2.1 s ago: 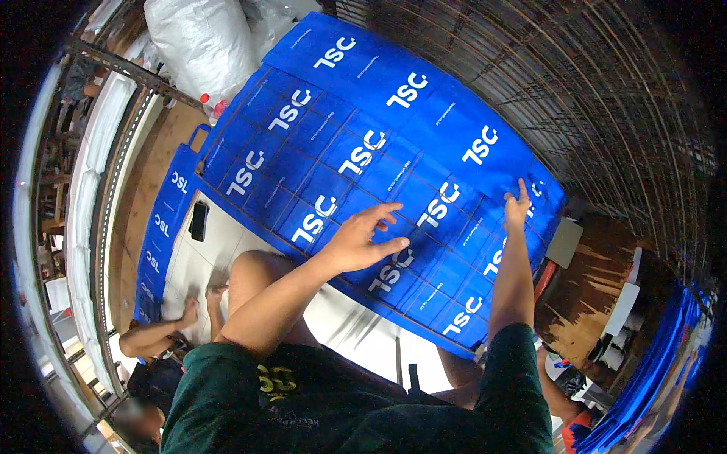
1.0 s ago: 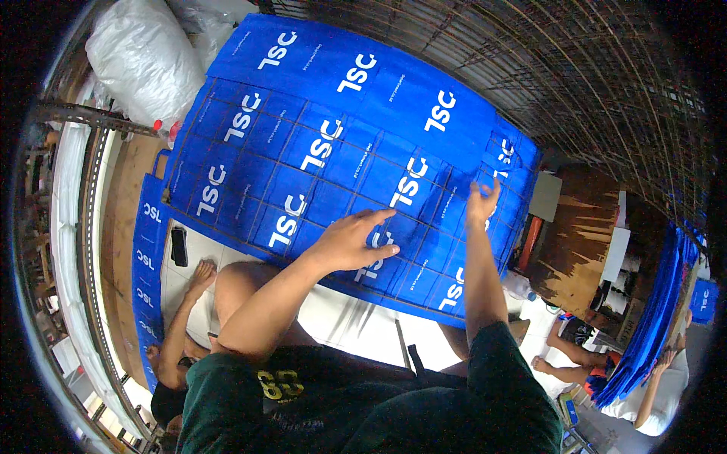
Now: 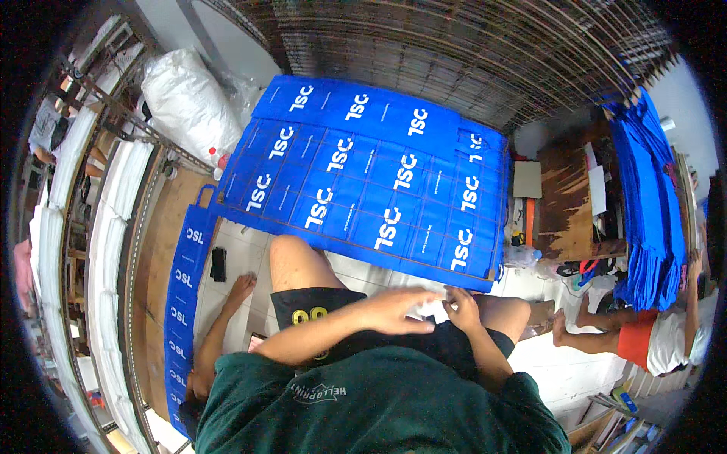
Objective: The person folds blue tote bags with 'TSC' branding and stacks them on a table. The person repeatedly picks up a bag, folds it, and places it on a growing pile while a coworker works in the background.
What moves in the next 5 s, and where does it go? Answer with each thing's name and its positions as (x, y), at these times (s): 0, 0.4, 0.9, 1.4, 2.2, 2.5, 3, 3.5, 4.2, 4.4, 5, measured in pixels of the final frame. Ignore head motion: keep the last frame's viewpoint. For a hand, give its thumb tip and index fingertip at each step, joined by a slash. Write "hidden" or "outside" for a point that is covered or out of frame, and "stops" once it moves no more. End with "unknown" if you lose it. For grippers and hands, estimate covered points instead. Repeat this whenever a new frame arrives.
left hand: (430, 329)/(442, 297) (422, 342)/(417, 325) (419, 340)/(410, 325) (412, 337)/(408, 320) (410, 337)/(406, 319) (410, 337)/(405, 319) (413, 337)/(407, 318) (421, 330)/(418, 315) (424, 325)/(418, 308) (422, 326)/(417, 310) (412, 332)/(410, 316)
right hand: (446, 303)/(447, 288) (445, 298)/(447, 284) (442, 298)/(446, 285) (436, 296)/(439, 284) (431, 294)/(434, 278) (426, 296)/(430, 280) (426, 299)/(431, 282) (444, 293)/(445, 282) (449, 285)/(451, 276) (449, 291)/(452, 280) (435, 298)/(441, 285)

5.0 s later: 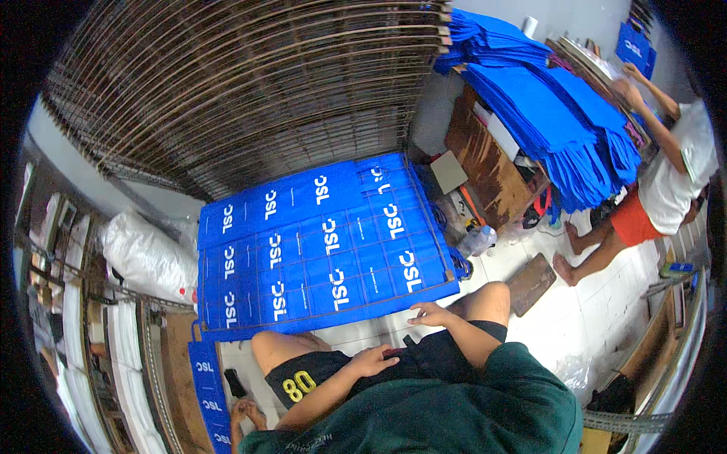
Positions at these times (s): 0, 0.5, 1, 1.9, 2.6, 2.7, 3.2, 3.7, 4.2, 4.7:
blue tote bag with white logo: hidden hidden hidden hidden hidden hidden (580, 96) (575, 78) (412, 235) (398, 292)
left hand: (398, 362)/(393, 350) (395, 363)/(388, 351) (399, 361)/(403, 348) (305, 318)/(289, 312) (308, 320)/(296, 317) (311, 322)/(292, 316) (314, 324)/(295, 318) (390, 302)/(384, 288) (313, 286)/(371, 269) (347, 308)/(347, 294)
right hand: (409, 323)/(412, 309) (403, 327)/(405, 311) (401, 325)/(405, 309) (541, 188)/(535, 162) (626, 115)/(616, 122) (630, 115)/(617, 124) (615, 116)/(601, 113) (613, 73)/(607, 65) (507, 197)/(496, 167) (455, 268)/(450, 262)

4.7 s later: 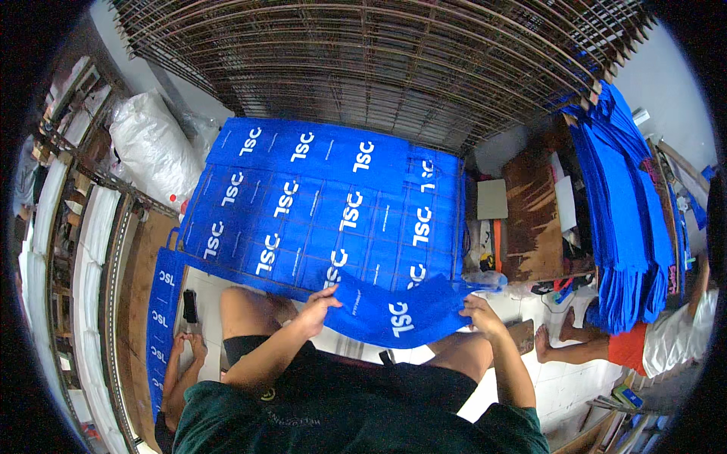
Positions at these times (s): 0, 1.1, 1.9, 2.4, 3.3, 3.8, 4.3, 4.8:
blue tote bag with white logo: (400, 316) (428, 181) (429, 179) (428, 179) (433, 172) stops
blue tote bag with white logo: hidden hidden hidden hidden hidden hidden (663, 215) (642, 210)
left hand: (340, 304)/(345, 286) (261, 302)/(248, 289) (261, 301)/(249, 288) (260, 301)/(249, 287) (265, 307)/(254, 291) stops
right hand: (463, 314)/(461, 304) (466, 212)/(470, 207) (465, 213)/(469, 207) (465, 212)/(469, 206) (435, 306)/(437, 297) (577, 312)/(592, 311) (667, 267)/(661, 272) (633, 268)/(651, 247)

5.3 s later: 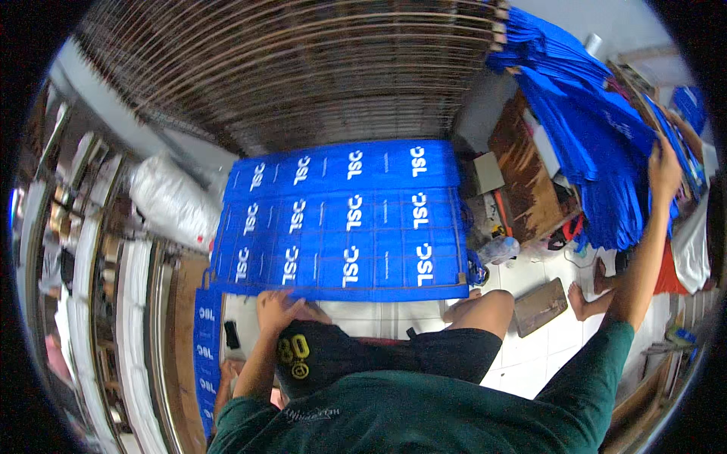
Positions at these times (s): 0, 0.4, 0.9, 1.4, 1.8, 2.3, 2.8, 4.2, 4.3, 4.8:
blue tote bag with white logo: (616, 127) (449, 177) (351, 298) (264, 264) (270, 260) (218, 206) (239, 225) stops
left hand: (303, 303)/(291, 293) (347, 266)/(378, 254) (284, 237)/(307, 239) (204, 259)/(209, 254) (217, 246)/(217, 244) (201, 236)/(193, 239) (223, 250)/(211, 253) (236, 290)/(226, 294) (235, 296)/(225, 297) (344, 317)/(338, 295)
right hand: (656, 146)/(658, 133) (557, 228)/(538, 186) (407, 298)/(375, 279) (393, 299)/(381, 280) (338, 223)/(332, 221) (291, 197)/(285, 195) (297, 219)/(294, 216) (406, 262)/(401, 248) (429, 252)/(426, 236) (619, 191)/(626, 191)

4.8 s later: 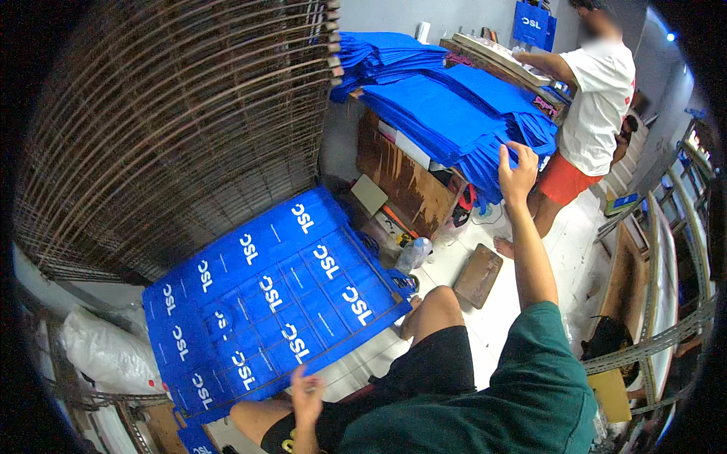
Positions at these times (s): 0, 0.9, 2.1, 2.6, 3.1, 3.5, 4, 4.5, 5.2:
blue tote bag with white logo: hidden hidden (508, 110) (508, 110) (496, 103) (497, 69) (315, 299) (241, 282) (235, 379)
right hand: (502, 150)/(508, 147) (429, 285)/(430, 277) unknown

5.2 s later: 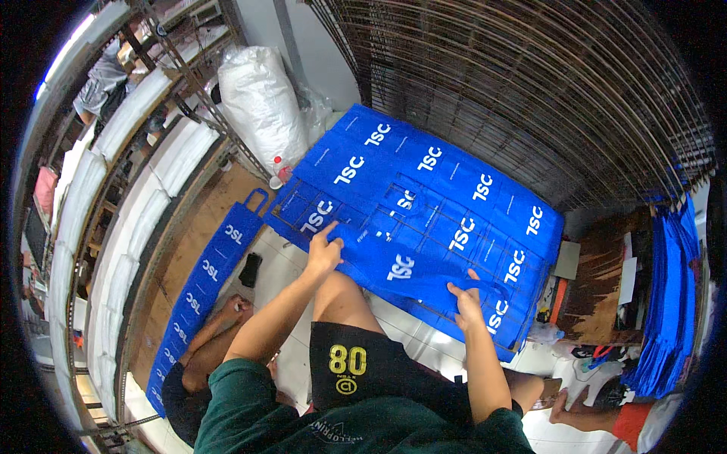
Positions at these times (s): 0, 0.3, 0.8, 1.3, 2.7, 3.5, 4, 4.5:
blue tote bag with white logo: (401, 268) (408, 216) (402, 197) (402, 198) (407, 202) stops
blue tote bag with white logo: hidden hidden hidden hidden hidden (694, 321) (688, 321) (514, 334)
left hand: (338, 240)/(335, 219) (355, 208)/(349, 188) (352, 206)/(344, 196) (350, 206)/(342, 196) (365, 216)/(358, 203) (412, 313)/(408, 306) (481, 340)/(480, 340) (442, 300)/(465, 301)
right hand: (449, 283)/(463, 267) (479, 241)/(474, 239) (462, 233)/(463, 235) (461, 241)/(464, 243) (538, 317)/(543, 316) unknown

